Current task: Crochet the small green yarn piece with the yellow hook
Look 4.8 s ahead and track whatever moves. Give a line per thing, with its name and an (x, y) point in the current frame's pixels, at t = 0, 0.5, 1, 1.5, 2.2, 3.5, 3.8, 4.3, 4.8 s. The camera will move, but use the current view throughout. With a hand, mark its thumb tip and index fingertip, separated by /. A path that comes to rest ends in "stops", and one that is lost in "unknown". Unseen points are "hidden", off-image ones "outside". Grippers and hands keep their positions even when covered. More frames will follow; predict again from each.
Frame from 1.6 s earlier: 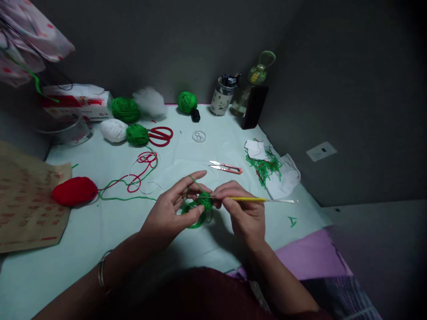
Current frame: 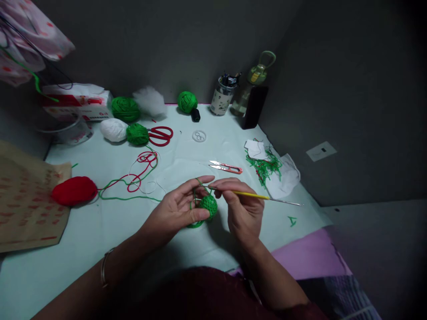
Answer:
small green crochet piece: (207, 206) (203, 200) (206, 199) (204, 202) (203, 198) (198, 202) (199, 195) (202, 204) (196, 205)
yellow crochet hook: (250, 195) (246, 204) (251, 194) (244, 193) (248, 192) (246, 208) (245, 229) (248, 239) (257, 194)
left hand: (212, 211)/(212, 177) (210, 207)/(197, 160) (203, 196)/(197, 162) (200, 196)/(201, 165) (202, 194)/(203, 168) (199, 186)/(208, 173) (197, 182)/(204, 171) (203, 191)/(214, 181) (199, 188)/(211, 181)
right hand: (224, 190)/(219, 189) (212, 198)/(206, 189) (223, 188)/(219, 184) (218, 190)/(210, 187) (221, 188)/(216, 186) (221, 206)/(210, 201) (217, 205)/(209, 199) (217, 217)/(212, 208) (236, 194)/(230, 193)

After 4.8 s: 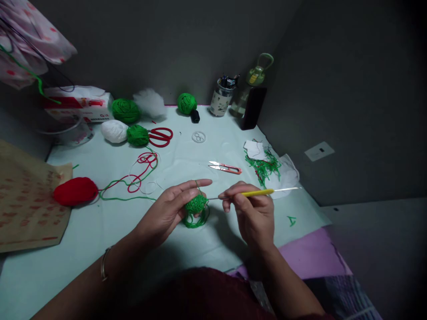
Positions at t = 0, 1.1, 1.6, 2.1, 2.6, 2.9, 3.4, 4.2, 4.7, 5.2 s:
small green crochet piece: (195, 204) (203, 197) (200, 198) (198, 201) (201, 196) (200, 196) (197, 202) (196, 195) (203, 198) (205, 201)
yellow crochet hook: (256, 193) (249, 187) (253, 181) (255, 184) (256, 194) (255, 198) (258, 189) (248, 236) (248, 221) (247, 217)
left hand: (199, 188)/(210, 181) (204, 196)/(206, 173) (202, 193)/(210, 179) (202, 188)/(212, 181) (202, 201)/(205, 169) (203, 199)/(204, 168) (196, 187)/(210, 178) (203, 201)/(203, 169) (208, 200)/(201, 166) (207, 197)/(207, 171)
right hand: (235, 194)/(229, 193) (229, 187)/(224, 186) (237, 185)/(229, 191) (237, 187)/(228, 192) (234, 195)/(228, 194) (230, 197)/(223, 196) (238, 192)/(224, 199) (224, 216)/(207, 208) (221, 203)/(215, 197) (218, 202)/(213, 194)

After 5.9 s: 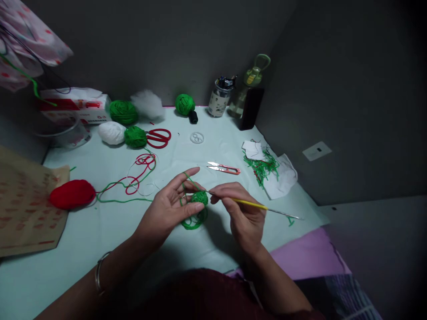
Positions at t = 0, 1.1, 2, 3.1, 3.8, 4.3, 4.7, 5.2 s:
yellow crochet hook: (249, 204) (252, 200) (258, 196) (257, 192) (259, 206) (224, 242) (249, 234) (259, 207)
left hand: (206, 202)/(199, 170) (204, 201)/(196, 168) (201, 197)/(202, 175) (200, 196)/(195, 163) (204, 202)/(194, 162) (206, 201)/(192, 167) (204, 205)/(202, 172) (203, 209)/(197, 166)
right hand: (222, 198)/(215, 194) (227, 192)/(221, 190) (234, 191)/(225, 190) (237, 191)/(225, 191) (231, 202)/(219, 199) (209, 210)/(199, 206) (222, 214)/(214, 208) (233, 204)/(225, 201)

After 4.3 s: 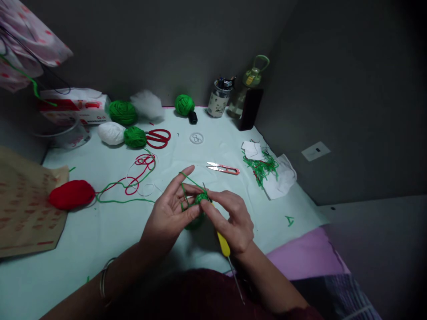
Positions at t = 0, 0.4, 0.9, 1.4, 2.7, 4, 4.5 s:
small green crochet piece: (202, 199) (201, 208) (195, 206) (201, 203) (200, 206) (195, 199) (197, 205)
yellow crochet hook: (223, 242) (248, 234) (257, 207) (255, 197) (227, 219) (249, 193) (247, 189)
left hand: (205, 201)/(191, 167) (203, 205)/(202, 172) (202, 209)/(197, 166) (203, 201)/(204, 175) (205, 201)/(192, 164) (197, 194)/(200, 186) (197, 196)/(193, 162)
right hand: (208, 210)/(198, 206) (221, 214)/(213, 208) (232, 204)/(224, 201) (235, 195)/(228, 193) (210, 201)/(199, 191) (225, 190)/(216, 190) (224, 190)/(219, 189)

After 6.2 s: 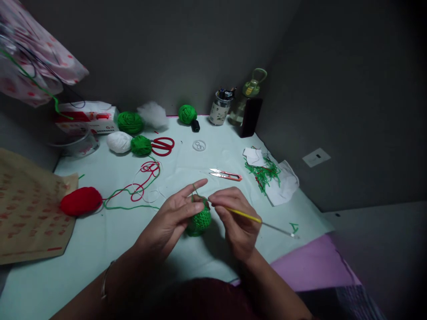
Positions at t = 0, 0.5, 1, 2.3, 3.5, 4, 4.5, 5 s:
small green crochet piece: (200, 219) (197, 221) (195, 212) (188, 212) (180, 204) (182, 204) (195, 209) (189, 214)
yellow crochet hook: (244, 215) (227, 238) (255, 199) (219, 188) (214, 185) (216, 188) (225, 183) (218, 213)
left hand: (205, 201)/(206, 179) (206, 201)/(203, 178) (201, 196)/(202, 179) (196, 188)/(193, 191) (189, 181)/(187, 186) (190, 182)/(188, 185) (198, 189)/(191, 174) (193, 187)/(195, 173)
right hand: (216, 205)/(210, 200) (211, 212)/(200, 204) (227, 197)/(219, 194) (205, 194)/(202, 178) (242, 120)/(260, 112) (193, 193)/(183, 184) (202, 182)/(195, 179) (200, 196)/(187, 188)

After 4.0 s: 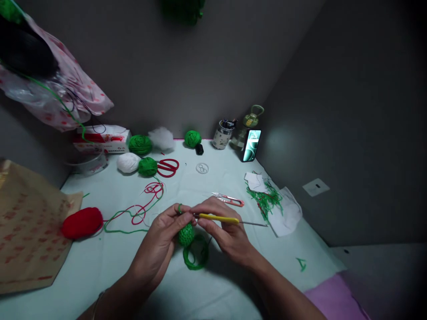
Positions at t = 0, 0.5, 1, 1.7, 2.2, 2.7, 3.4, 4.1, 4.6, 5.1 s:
small green crochet piece: (186, 234) (198, 239) (193, 245) (194, 245) (175, 227) (182, 239) (181, 235) (185, 241) (183, 237) (185, 236)
yellow crochet hook: (220, 219) (229, 215) (222, 247) (228, 234) (204, 224) (187, 262) (187, 249) (191, 255) (189, 247) (190, 246)
red-handled thread snips: (229, 199) (229, 199) (229, 199) (229, 199) (222, 197) (218, 199) (209, 209) (202, 214) (226, 194) (226, 194)
left hand: (195, 210)/(193, 213) (203, 218)/(196, 202) (198, 216)/(199, 200) (204, 221)/(207, 210) (184, 203)/(181, 206) (203, 228)/(204, 200) (198, 216)/(197, 196) (204, 222)/(204, 203) (199, 217)/(200, 205) (200, 216)/(200, 208)
right hand: (197, 222)/(188, 213) (207, 211)/(200, 208) (204, 225)/(192, 217) (205, 222)/(196, 216) (222, 196)/(221, 184) (218, 198)/(214, 197) (208, 206)/(209, 218) (196, 215)/(196, 210) (242, 169)/(240, 169) (250, 146)/(255, 143)

